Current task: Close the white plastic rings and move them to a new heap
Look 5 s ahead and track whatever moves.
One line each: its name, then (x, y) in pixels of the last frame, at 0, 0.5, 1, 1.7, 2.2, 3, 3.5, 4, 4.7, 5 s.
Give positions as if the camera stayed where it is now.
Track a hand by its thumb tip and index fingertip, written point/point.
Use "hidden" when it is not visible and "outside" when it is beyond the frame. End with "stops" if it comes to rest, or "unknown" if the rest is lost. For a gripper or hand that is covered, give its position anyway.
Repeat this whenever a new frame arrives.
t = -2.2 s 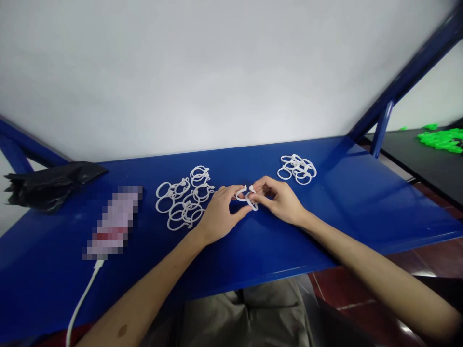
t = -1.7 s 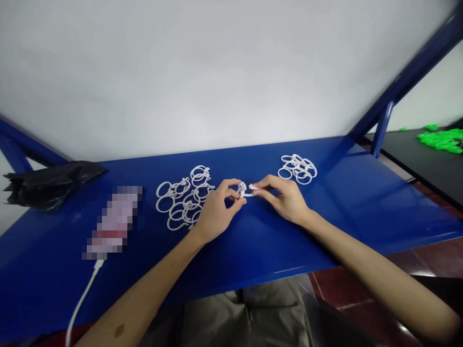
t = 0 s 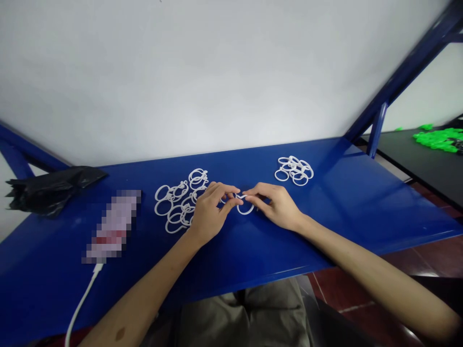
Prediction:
white plastic ring: (245, 205) (246, 209) (294, 171) hidden hidden hidden hidden hidden hidden hidden
white plastic ring: (226, 197) (227, 197) (228, 196) (237, 197) (250, 208) (245, 215) (269, 174) (286, 166) hidden hidden
white plastic ring: hidden hidden hidden hidden hidden hidden hidden hidden (227, 187) (235, 194)
left hand: (241, 197)/(238, 194) (242, 198)/(239, 202) (233, 200)/(230, 186) (242, 202)/(238, 186) (242, 197)/(243, 198) (239, 200)/(237, 202) (205, 183)/(202, 179) (205, 188)/(210, 183) (224, 196)/(236, 182) (238, 197)/(239, 194)
right hand: (247, 197)/(244, 198) (248, 202)/(240, 200) (294, 166)/(294, 168) (261, 181)/(260, 179) (246, 200)/(245, 202) (248, 210)/(244, 214) (273, 169)/(272, 171) (292, 162)/(290, 160) (270, 205)/(263, 201) (260, 203)/(254, 193)

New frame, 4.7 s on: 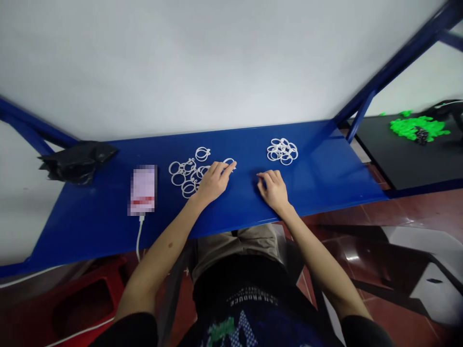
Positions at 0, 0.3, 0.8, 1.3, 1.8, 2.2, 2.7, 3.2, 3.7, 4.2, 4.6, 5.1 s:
white plastic ring: (229, 165) (235, 171) (242, 172) (245, 178) (291, 143) hidden hidden hidden hidden hidden hidden hidden
white plastic ring: (202, 153) (202, 153) (202, 153) (202, 153) (202, 153) (210, 157) (237, 162) (250, 169) (248, 175) (244, 170) (245, 176) (268, 158)
white plastic ring: (202, 155) (202, 155) (202, 155) (202, 155) (202, 155) (210, 158) (235, 162) (237, 166) (233, 167) (229, 168) stops
left hand: (226, 171)/(236, 161) (237, 173)/(238, 171) (239, 164)/(236, 169) (245, 168)/(240, 173) (215, 158)/(213, 152) (214, 160)/(215, 154) (233, 162)/(236, 157) (238, 165)/(240, 163) (243, 171)/(245, 166) (241, 166)/(236, 170) (245, 169)/(239, 175) (238, 173)/(236, 166)
right hand: (260, 179)/(255, 175) (253, 178)/(249, 170) (245, 169)/(240, 168) (247, 172)/(242, 175) (289, 137)/(284, 136) (291, 142)/(288, 142) (246, 165)/(242, 156) (249, 162)/(247, 163) (246, 170)/(243, 170) (247, 169)/(241, 166) (246, 176)/(240, 176) (270, 155)/(263, 154)

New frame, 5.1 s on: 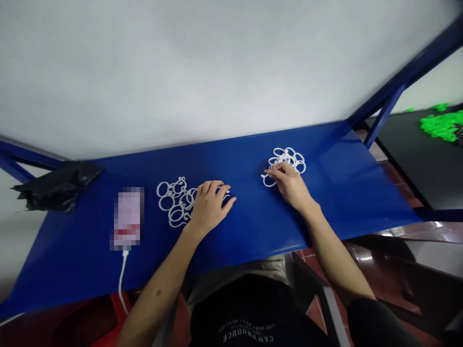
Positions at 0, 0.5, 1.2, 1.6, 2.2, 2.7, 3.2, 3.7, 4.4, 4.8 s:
white plastic ring: (269, 180) (281, 181) stops
white plastic ring: (224, 195) (223, 194) (234, 203) (234, 205) (241, 210) (243, 212) (276, 176) (272, 176) (267, 177) (267, 177)
white plastic ring: hidden hidden hidden hidden hidden hidden hidden hidden (226, 202) (237, 212)
left hand: (234, 197)/(232, 188) (225, 196)/(231, 184) (237, 196)/(231, 198) (238, 197)/(233, 196) (242, 204)/(234, 207) (242, 206)/(236, 208) (201, 192)/(203, 184) (202, 194)/(207, 190) (233, 200)/(223, 204) (239, 203)/(232, 206)
right hand: (271, 176)/(263, 173) (281, 173)/(277, 175) (237, 213)/(238, 200) (240, 204)/(237, 204) (240, 203)/(237, 204) (242, 206)/(237, 208) (277, 168)/(275, 167) (276, 168)/(274, 170) (237, 207)/(232, 202) (239, 208)/(234, 209)

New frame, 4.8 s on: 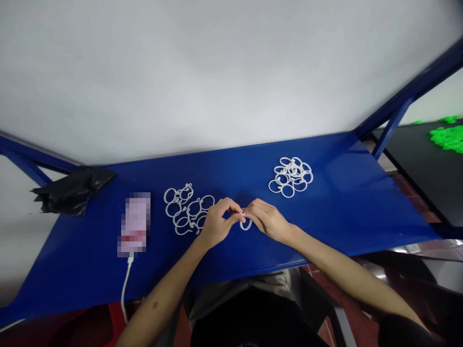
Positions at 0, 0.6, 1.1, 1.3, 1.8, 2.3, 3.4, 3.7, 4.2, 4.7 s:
white plastic ring: (245, 222) (241, 215) (272, 174) (274, 175) (267, 175) stops
white plastic ring: hidden hidden hidden (208, 203) (224, 200) (243, 202) (250, 200) (269, 171) (268, 167) (268, 167)
white plastic ring: hidden hidden hidden hidden hidden hidden hidden hidden (202, 191) (235, 197)
left hand: (246, 212)/(240, 215) (238, 205)/(234, 208) (206, 198)/(214, 189) (208, 197)/(211, 196) (217, 195)/(213, 202) (238, 205)/(234, 210) (217, 192)/(217, 186) (196, 189)/(191, 186) (204, 189)/(206, 181) (228, 199)/(229, 191)
right hand: (246, 217)/(241, 217) (245, 221)/(240, 208) (273, 182)/(270, 181) (276, 180)/(275, 179) (273, 182)/(272, 179) (250, 203)/(248, 203) (256, 196)/(251, 190) (275, 167)/(276, 167) (279, 164)/(278, 162) (243, 199)/(237, 185)

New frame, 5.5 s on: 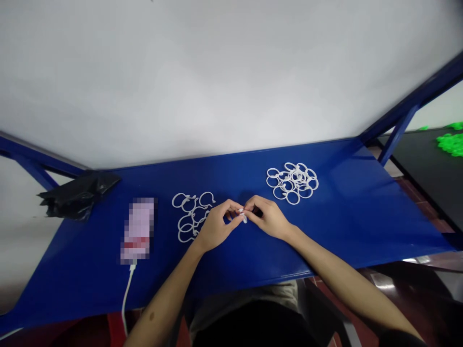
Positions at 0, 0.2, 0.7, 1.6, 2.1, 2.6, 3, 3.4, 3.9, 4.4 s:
white plastic ring: (243, 215) (242, 213) (243, 218) (246, 210) (246, 199) (289, 174) hidden hidden hidden hidden
white plastic ring: (206, 200) (206, 200) (206, 200) (206, 200) (206, 200) (207, 200) (219, 203) (237, 211) (241, 223) (243, 226)
left hand: (244, 216)/(244, 211) (241, 211)/(239, 209) (243, 212)/(236, 212) (243, 213)/(242, 215) (227, 202)/(234, 195) (207, 199)/(216, 192) (214, 197)/(215, 197) (231, 204)/(227, 212) (239, 212)/(237, 210) (240, 215)/(239, 216)
right hand: (244, 212)/(246, 212) (246, 210)/(246, 213) (246, 212)/(244, 213) (248, 206)/(252, 212) (255, 200)/(252, 199) (284, 169)/(286, 172) (285, 171)/(287, 173) (241, 211)/(243, 206) (243, 216)/(239, 218) (247, 216)/(241, 223)

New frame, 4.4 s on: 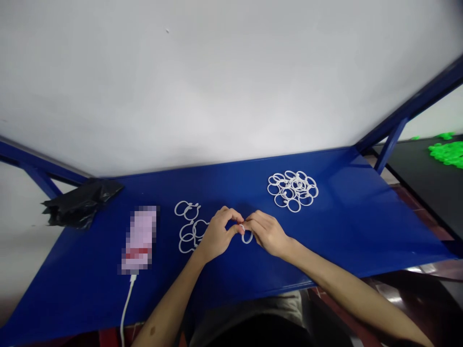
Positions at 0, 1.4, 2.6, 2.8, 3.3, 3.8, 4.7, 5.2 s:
white plastic ring: (247, 234) (245, 231) (296, 180) hidden hidden hidden hidden hidden
white plastic ring: (191, 212) (191, 212) (203, 211) (204, 211) (203, 209) (223, 213) (248, 219) (249, 219)
white plastic ring: (182, 208) (182, 208) hidden hidden (201, 207) (216, 211) (241, 228) (235, 232)
left hand: (242, 223)/(242, 224) (239, 216)/(238, 221) (202, 203)/(198, 199) (202, 202)/(206, 198) (202, 209)/(207, 200) (221, 206)/(220, 206) (238, 220)/(241, 214) (239, 222)/(245, 210)
right hand: (250, 224)/(243, 231) (245, 224)/(245, 228) (291, 178)/(290, 180) (290, 180)/(289, 181) (290, 182)/(290, 182) (251, 212)/(249, 207) (249, 219)/(243, 218) (252, 214)/(245, 215)

